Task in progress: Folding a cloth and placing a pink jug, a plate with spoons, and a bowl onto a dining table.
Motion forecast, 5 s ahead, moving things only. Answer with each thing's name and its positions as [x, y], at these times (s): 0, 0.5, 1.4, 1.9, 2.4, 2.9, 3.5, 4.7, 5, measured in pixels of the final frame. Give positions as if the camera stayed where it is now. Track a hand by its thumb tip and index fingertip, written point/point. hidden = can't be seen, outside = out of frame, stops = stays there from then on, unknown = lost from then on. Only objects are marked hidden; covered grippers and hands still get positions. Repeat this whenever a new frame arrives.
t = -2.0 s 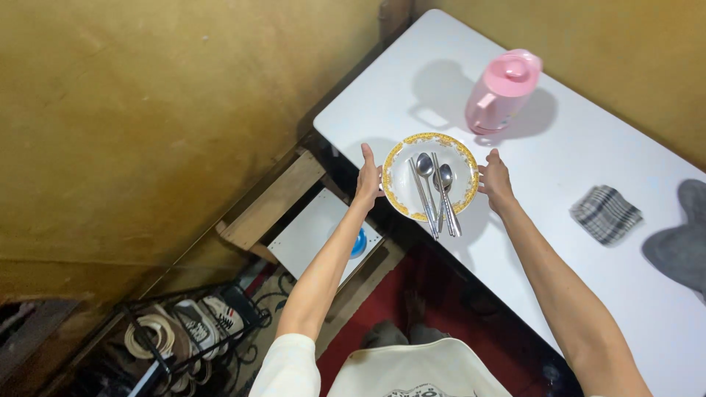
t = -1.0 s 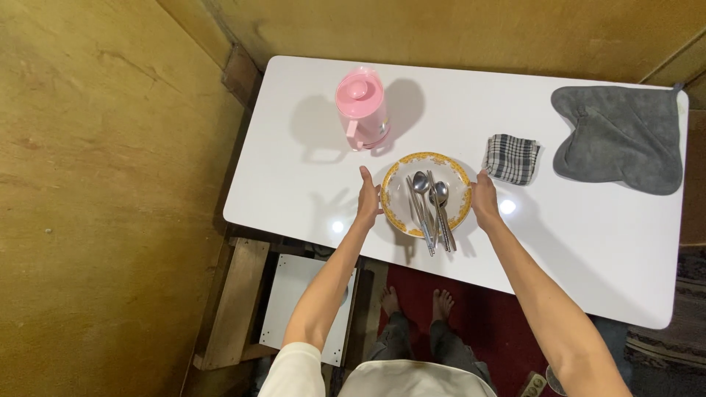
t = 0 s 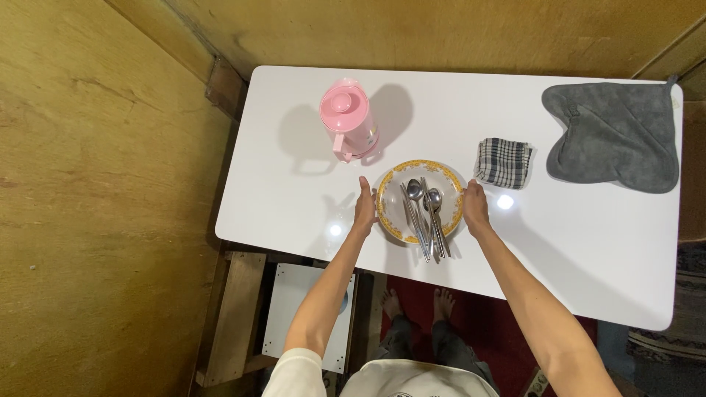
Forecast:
yellow-rimmed plate with spoons: [420, 202] [422, 200] [414, 198] [397, 186] stops
blue plastic bowl: [345, 298] [345, 298] [345, 298] [345, 298] [345, 298] [345, 298] [345, 298] [242, 329] [218, 334]
left hand: [360, 179]/[369, 187] [382, 199]/[378, 195] [369, 204]/[367, 222] [330, 230]/[331, 241] [222, 314]/[226, 309] [194, 355]/[183, 349] [236, 338]/[226, 337] [203, 348]/[227, 339] [180, 357]/[209, 343]
right hand: [473, 181]/[469, 184] [463, 190]/[470, 185] [425, 202]/[432, 207] [363, 221]/[371, 222] [249, 292]/[246, 284] [218, 334]/[215, 320] [250, 325]/[243, 311] [252, 311]/[259, 295] [233, 311]/[241, 295]

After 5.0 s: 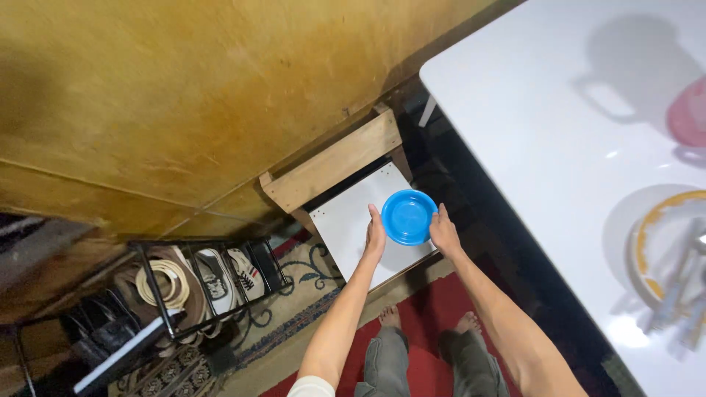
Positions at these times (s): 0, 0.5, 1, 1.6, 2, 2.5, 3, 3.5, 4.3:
blue plastic bowl: [409, 216] [427, 190] [497, 193] [678, 274] outside outside outside outside outside
left hand: [371, 204]/[378, 211] [390, 186]/[399, 186] [493, 210]/[486, 201] outside outside outside outside outside outside
right hand: [436, 211]/[444, 202] [484, 198]/[491, 184] [607, 233]/[607, 213] outside outside outside outside outside outside

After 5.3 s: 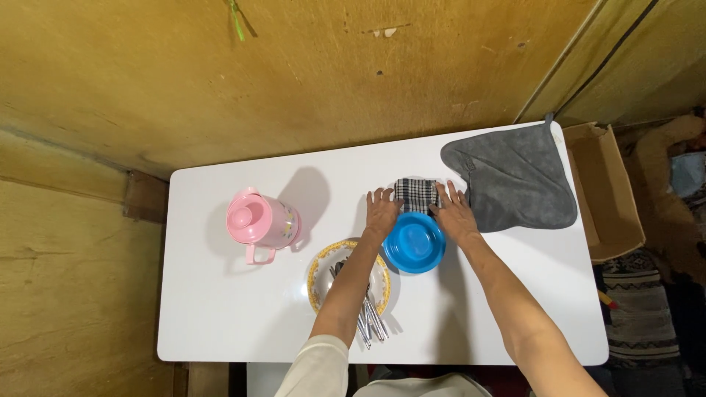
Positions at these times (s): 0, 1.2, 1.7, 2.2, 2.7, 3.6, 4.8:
folded checkered cloth: [416, 195] [418, 184] [418, 186] [417, 188] [414, 187] [424, 218] [426, 252]
left hand: [397, 211]/[403, 203] [402, 199]/[398, 189] [407, 202]/[397, 193] [395, 202]/[390, 195] [400, 213]/[400, 199] [396, 238]/[405, 227] [428, 296]/[394, 234]
right hand: [434, 213]/[430, 208] [426, 208]/[429, 189] [426, 209]/[427, 191] [429, 210]/[430, 191] [435, 209]/[424, 195] [445, 245]/[435, 232] [421, 277]/[430, 273]

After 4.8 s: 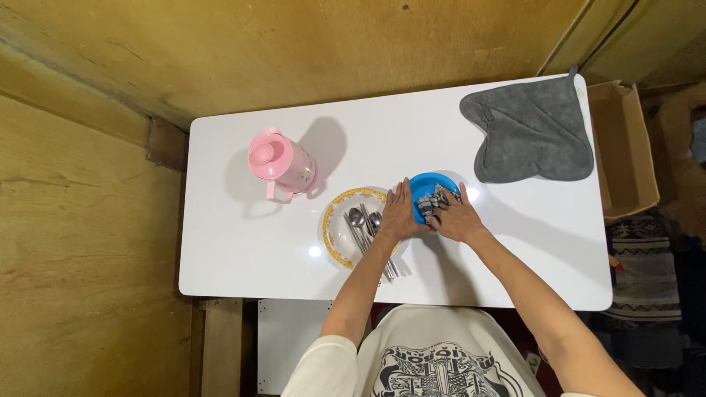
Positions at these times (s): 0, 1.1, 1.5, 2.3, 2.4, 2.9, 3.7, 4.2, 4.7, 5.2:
folded checkered cloth: [434, 203] [433, 193] [433, 206] [437, 197] [435, 193] [430, 187] [436, 191] [430, 192] [430, 194] [430, 185]
left hand: [433, 239]/[404, 179] [428, 243]/[404, 182] [424, 240]/[405, 182] [425, 239]/[404, 183] [426, 237]/[403, 181] [422, 237]/[403, 179] [422, 233]/[402, 173] [422, 226]/[399, 171] stops
right hand: [427, 220]/[436, 218] [441, 216]/[428, 198] [436, 223]/[430, 218] [444, 213]/[432, 207] [445, 213]/[430, 204] [439, 210]/[427, 196] [440, 208]/[436, 202] [432, 208]/[436, 194] [439, 204]/[436, 190] [441, 199]/[425, 179]

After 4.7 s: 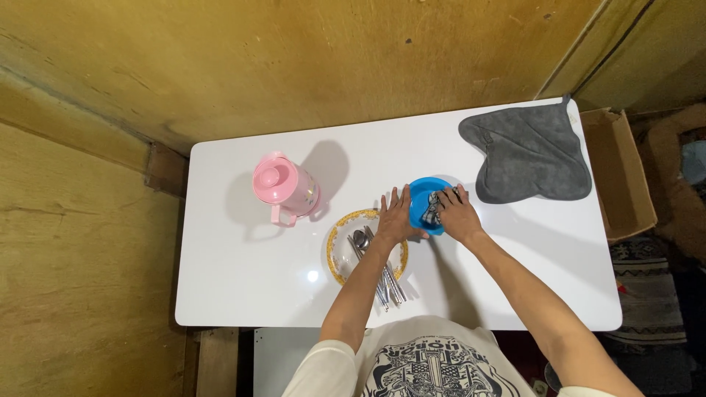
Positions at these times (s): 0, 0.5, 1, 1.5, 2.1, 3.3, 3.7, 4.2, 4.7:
folded checkered cloth: [436, 210] [435, 200] [433, 213] [436, 190] [436, 208] [444, 202] [440, 212] [443, 201] [439, 212]
left hand: [429, 241]/[404, 184] [429, 239]/[404, 183] [429, 238]/[404, 181] [427, 239]/[406, 181] [431, 237]/[404, 181] [427, 231]/[419, 182] stops
right hand: [445, 219]/[442, 205] [447, 214]/[431, 194] [438, 226]/[441, 215] [449, 202]/[436, 191] [439, 220]/[443, 207] [446, 219]/[446, 198] [441, 224]/[444, 212] [454, 210]/[446, 194] [440, 224]/[446, 209]

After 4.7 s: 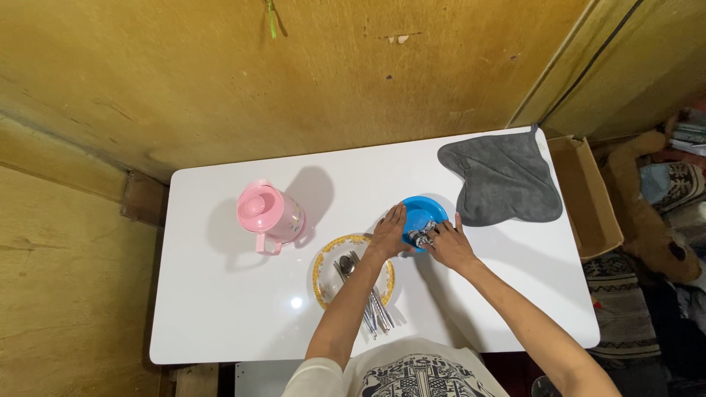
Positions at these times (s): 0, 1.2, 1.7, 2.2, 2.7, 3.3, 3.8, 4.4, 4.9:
folded checkered cloth: [422, 235] [423, 236] [427, 217] [422, 238] [427, 218] [429, 225] [428, 223] [424, 214] [422, 236]
right hand: [424, 247]/[429, 232] [426, 247]/[431, 234] [436, 229]/[425, 213] [421, 249]/[428, 243] [438, 228]/[430, 215] [437, 233]/[434, 224] [438, 234]/[434, 226] [434, 225]/[424, 213] [429, 245]/[433, 238]

